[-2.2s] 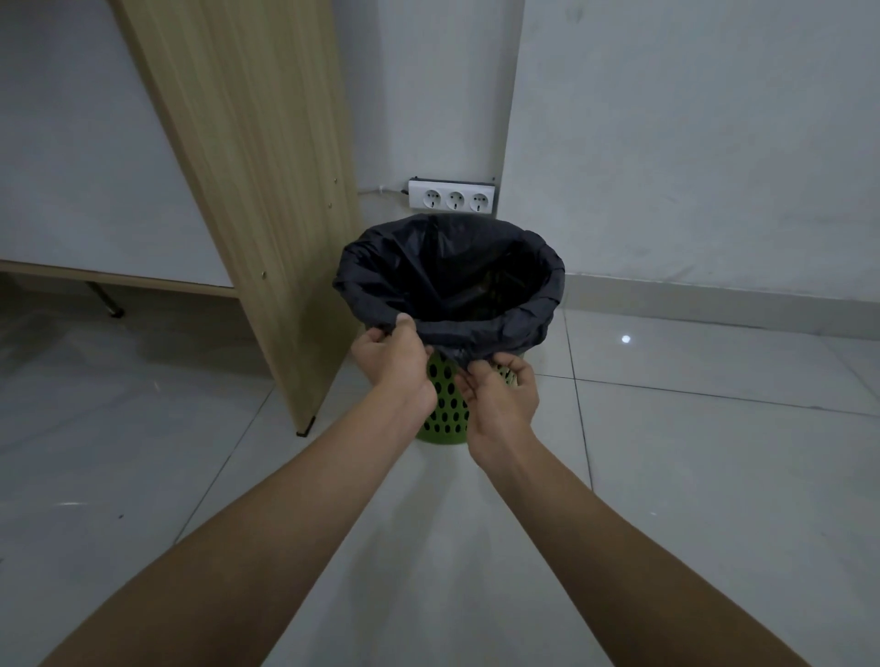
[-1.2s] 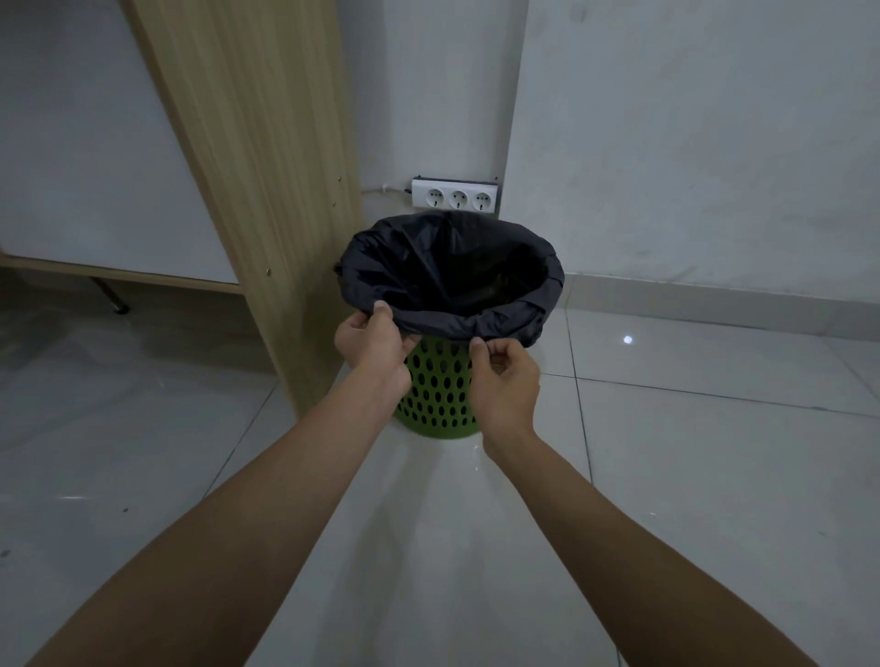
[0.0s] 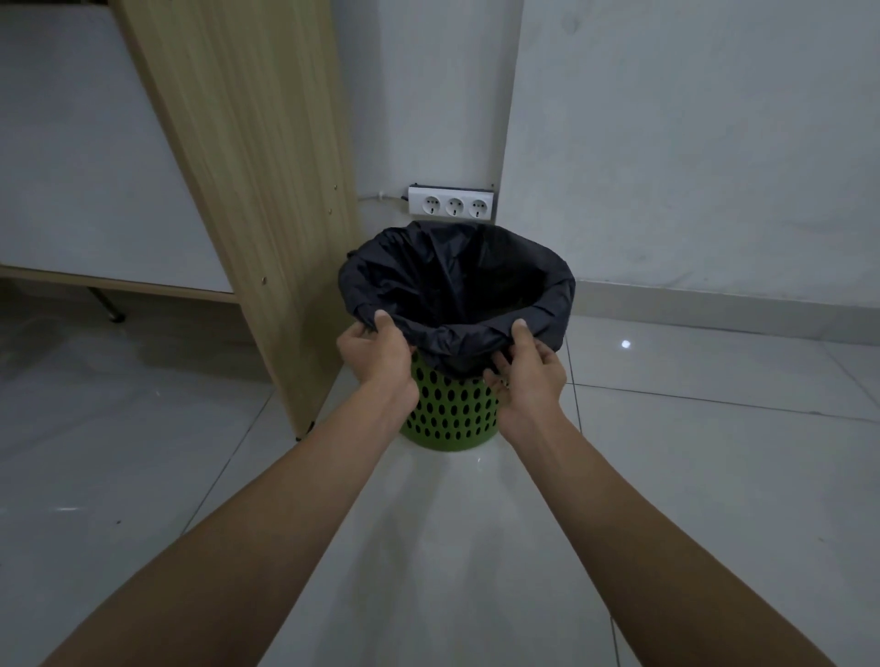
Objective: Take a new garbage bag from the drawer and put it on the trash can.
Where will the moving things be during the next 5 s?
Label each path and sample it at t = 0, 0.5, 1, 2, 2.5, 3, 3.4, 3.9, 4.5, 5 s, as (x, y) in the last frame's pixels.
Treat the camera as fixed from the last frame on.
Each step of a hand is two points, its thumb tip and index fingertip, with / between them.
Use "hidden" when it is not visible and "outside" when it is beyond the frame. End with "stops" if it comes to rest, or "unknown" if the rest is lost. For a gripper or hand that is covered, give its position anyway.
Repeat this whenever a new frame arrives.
green perforated trash can: (451, 393) (456, 396) (460, 397) (460, 410) (465, 426) stops
left hand: (379, 315)/(376, 322) (381, 310)/(387, 321) (375, 324)/(391, 320) (439, 371)/(427, 360) (459, 361)/(449, 361) (461, 363)/(459, 351) (454, 368)/(459, 357) (481, 402)/(484, 367) (468, 361)/(480, 374) (482, 372)/(490, 369)
right hand: (513, 323)/(513, 339) (524, 335)/(533, 340) (519, 320)/(541, 334) (481, 373)/(495, 376) (469, 388)/(470, 368) (489, 373)/(483, 386) (464, 368)/(466, 370) (451, 365)/(451, 364) (470, 378)/(472, 377) (477, 423)/(477, 414)

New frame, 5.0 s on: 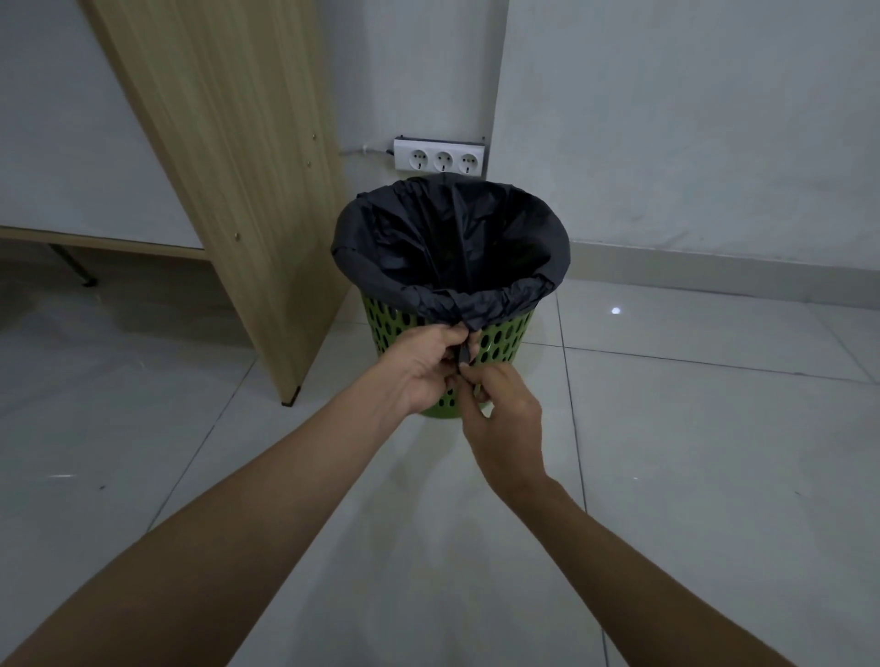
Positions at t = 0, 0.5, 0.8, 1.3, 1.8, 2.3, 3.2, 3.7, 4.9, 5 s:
black garbage bag: (451, 249) (452, 250) (450, 248) (451, 248) (450, 249) (450, 249) (449, 243) (450, 240) (470, 235) (470, 235)
green perforated trash can: (448, 384) (448, 384) (448, 384) (448, 384) (448, 384) (448, 384) (453, 377) (395, 343) (465, 362) (463, 361)
left hand: (470, 332)/(479, 329) (473, 329)/(483, 329) (465, 329)/(476, 326) (470, 323)/(477, 321) (458, 341)/(470, 332) (464, 332)/(471, 334) (451, 296)/(456, 308) (458, 297)/(462, 308) (460, 296)/(449, 296) (456, 292)/(447, 292)
right hand: (465, 384)/(465, 374) (464, 360)/(459, 344) (466, 340)/(457, 337) (462, 352)/(461, 332) (468, 333)/(464, 337) (463, 349)/(466, 326) (458, 316)/(456, 320) (488, 270)/(463, 290) (472, 282)/(473, 298) (471, 285)/(471, 295)

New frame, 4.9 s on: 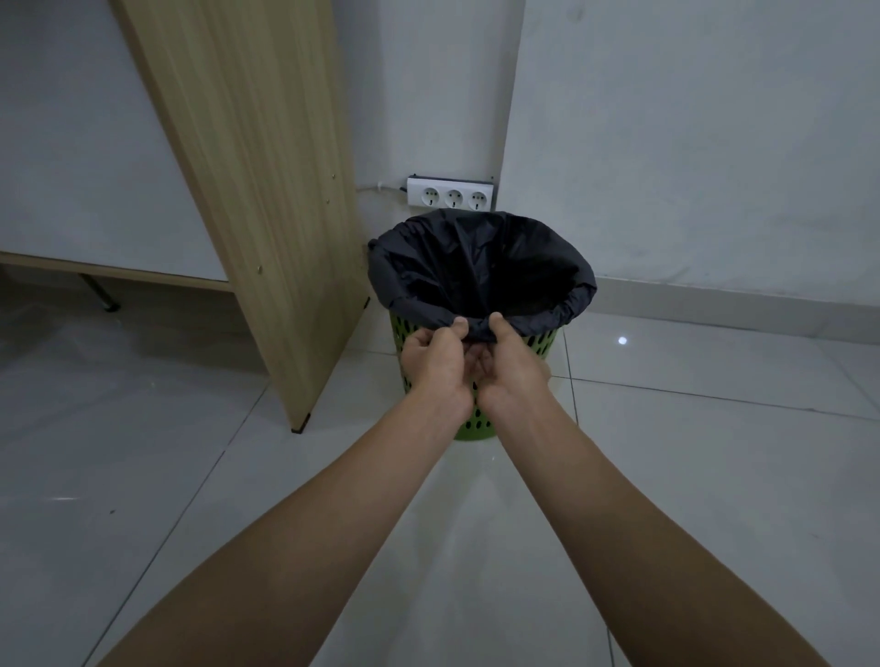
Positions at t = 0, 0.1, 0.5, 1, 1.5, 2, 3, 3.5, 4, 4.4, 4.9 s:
black garbage bag: (481, 272) (481, 273) (481, 273) (473, 274) (462, 272) (454, 271) (438, 262) (435, 268) (424, 275) stops
green perforated trash can: (476, 396) (474, 395) (451, 376) (464, 379) (456, 395) (451, 385) (435, 364) (427, 370) (435, 380) (438, 386) (401, 376)
left hand: (470, 330)/(459, 329) (467, 326)/(458, 326) (407, 305)/(407, 298) (439, 316)/(433, 321) (434, 308)/(442, 336) (425, 304)/(430, 318) (389, 296)/(394, 303) (344, 279)/(350, 287) (386, 305)/(377, 327) (413, 363)/(417, 351) (453, 364)/(466, 360)
right hand: (482, 317)/(483, 332) (481, 320)/(481, 329) (485, 322)/(486, 327) (481, 317)/(480, 337) (458, 324)/(455, 331) (470, 322)/(468, 317) (463, 331)/(481, 330) (492, 324)/(487, 331) (456, 333)/(451, 339) (446, 380)/(472, 340) (493, 357)/(488, 345)

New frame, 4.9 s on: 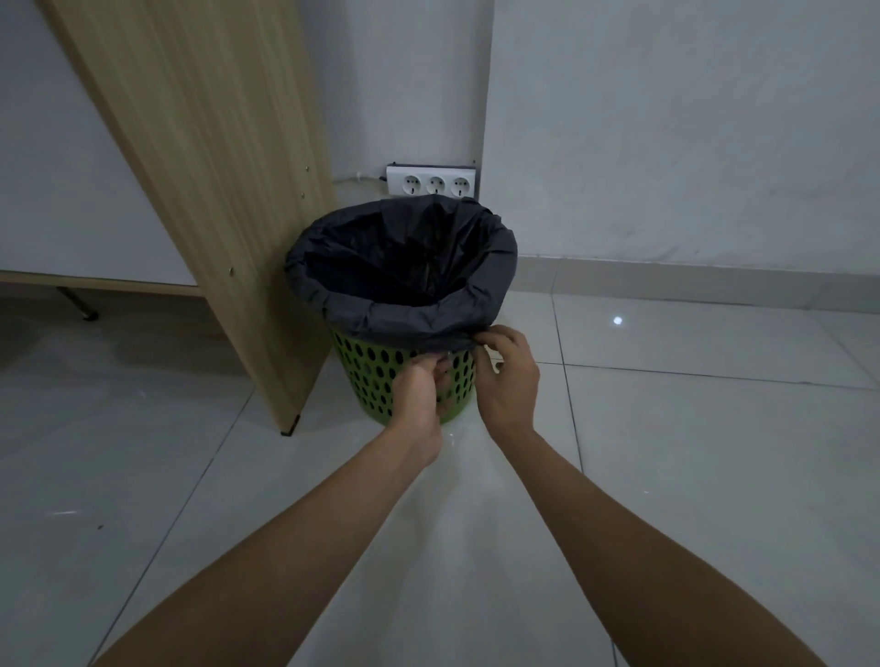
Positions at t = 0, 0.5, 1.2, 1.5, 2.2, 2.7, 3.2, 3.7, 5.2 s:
green perforated trash can: (385, 374) (398, 370) (394, 368) (399, 368) (363, 355) (432, 395) (431, 395) (428, 395) (389, 365)
left hand: (439, 358)/(452, 354) (469, 346)/(494, 346) (474, 344)/(474, 339) (477, 343)/(486, 328) (454, 329)/(469, 302) (455, 320)/(492, 277) (466, 324)/(488, 284) (471, 326)/(488, 287) (468, 342)/(473, 339)
right hand: (480, 348)/(474, 337) (475, 346)/(482, 339) (471, 320)/(468, 321) (464, 325)/(462, 318) (482, 327)/(495, 331) (492, 343)/(486, 331) (478, 328)/(475, 328) (481, 330)/(474, 330) (505, 343)/(489, 338)

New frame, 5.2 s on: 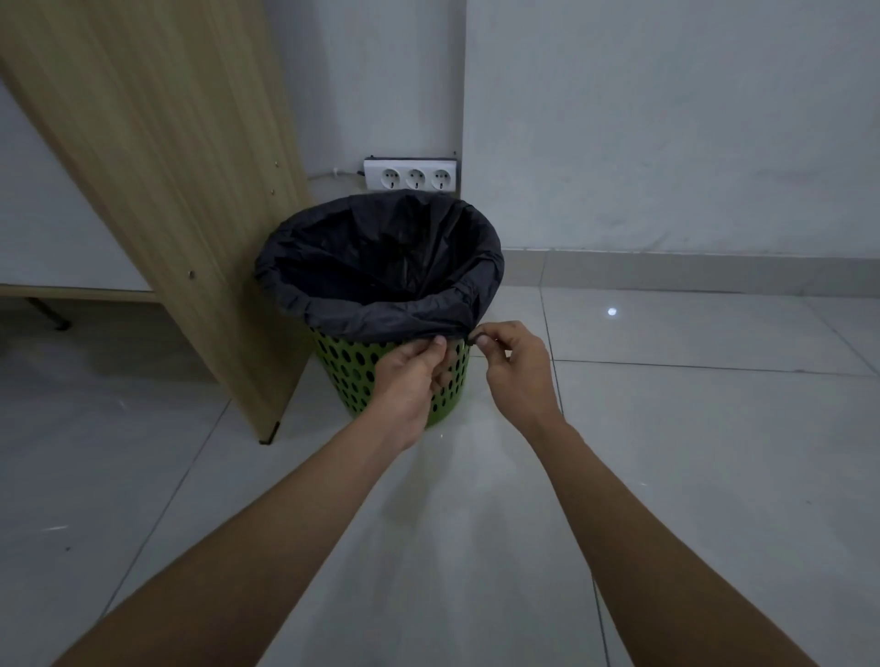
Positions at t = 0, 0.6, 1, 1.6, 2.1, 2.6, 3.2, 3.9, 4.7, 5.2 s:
black garbage bag: (381, 267) (381, 266) (379, 268) (378, 263) (379, 261) (400, 258) (413, 272) (423, 280) (418, 273) (419, 273)
green perforated trash can: (363, 369) (368, 366) (373, 372) (373, 366) (363, 361) (428, 393) (430, 376) (413, 390) (364, 372) (378, 375)
left hand: (446, 342)/(451, 338) (464, 321)/(466, 324) (465, 331)/(461, 325) (454, 295)/(461, 322) (428, 296)/(441, 307) (407, 309)/(413, 319) (347, 303)/(357, 310) (312, 282)/(325, 288) (410, 328)/(412, 339) (474, 336)/(433, 339)
right hand: (486, 341)/(469, 337) (463, 341)/(459, 319) (455, 324)/(453, 325) (448, 311)/(455, 319) (449, 262)/(453, 299) (408, 297)/(408, 309) (373, 318)/(371, 330) (501, 299)/(504, 320) (468, 345)/(478, 339) (455, 385)/(459, 359)

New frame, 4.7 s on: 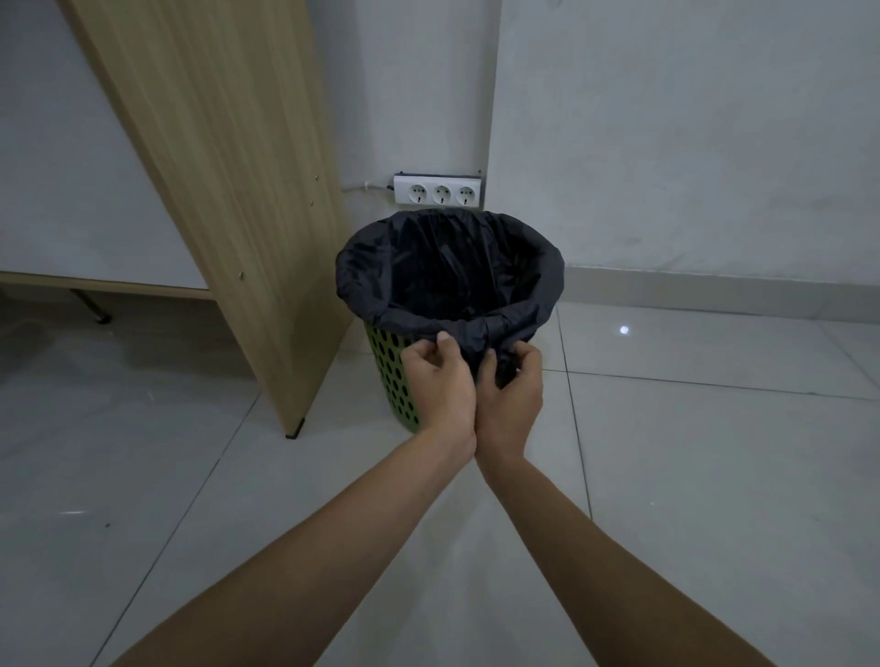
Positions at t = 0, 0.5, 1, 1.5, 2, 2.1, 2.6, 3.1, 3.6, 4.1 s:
green perforated trash can: (396, 371) (408, 375) (468, 401) (467, 405) stops
left hand: (440, 333)/(441, 344) (499, 342)/(461, 344) (466, 366)/(460, 353) (477, 359)/(472, 349) (479, 368)/(476, 352) (479, 364)/(476, 356) (478, 350)/(484, 354) (478, 358)/(489, 360) (478, 370)/(477, 362) (475, 370)/(485, 364)
right hand: (493, 352)/(502, 346) (479, 388)/(484, 364) (480, 376)/(489, 369) (506, 380)/(485, 355) (482, 369)/(477, 344) (489, 368)/(479, 343) (491, 374)/(478, 359) (484, 383)/(473, 368) (473, 372)/(472, 384) (491, 378)/(473, 361)

